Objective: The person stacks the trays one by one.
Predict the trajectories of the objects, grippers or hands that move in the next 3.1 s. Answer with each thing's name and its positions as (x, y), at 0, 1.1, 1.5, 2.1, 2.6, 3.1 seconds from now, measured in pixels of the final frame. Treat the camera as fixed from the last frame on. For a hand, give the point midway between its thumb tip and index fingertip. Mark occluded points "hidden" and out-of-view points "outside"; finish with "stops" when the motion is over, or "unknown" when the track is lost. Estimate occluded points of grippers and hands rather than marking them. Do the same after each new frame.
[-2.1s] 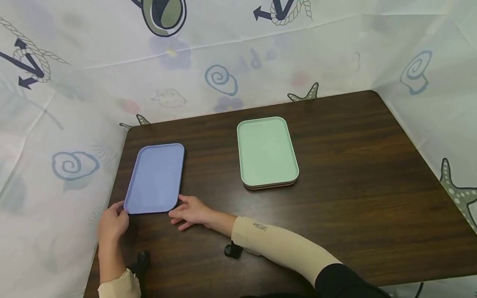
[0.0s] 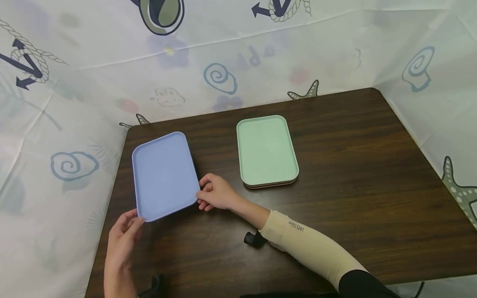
blue plastic tray: (165, 175) (229, 155) (251, 151) (267, 147) stops
left hand: (137, 213) (200, 192) (222, 186) (237, 178) stops
right hand: (192, 191) (259, 173) (280, 172) (293, 169) stops

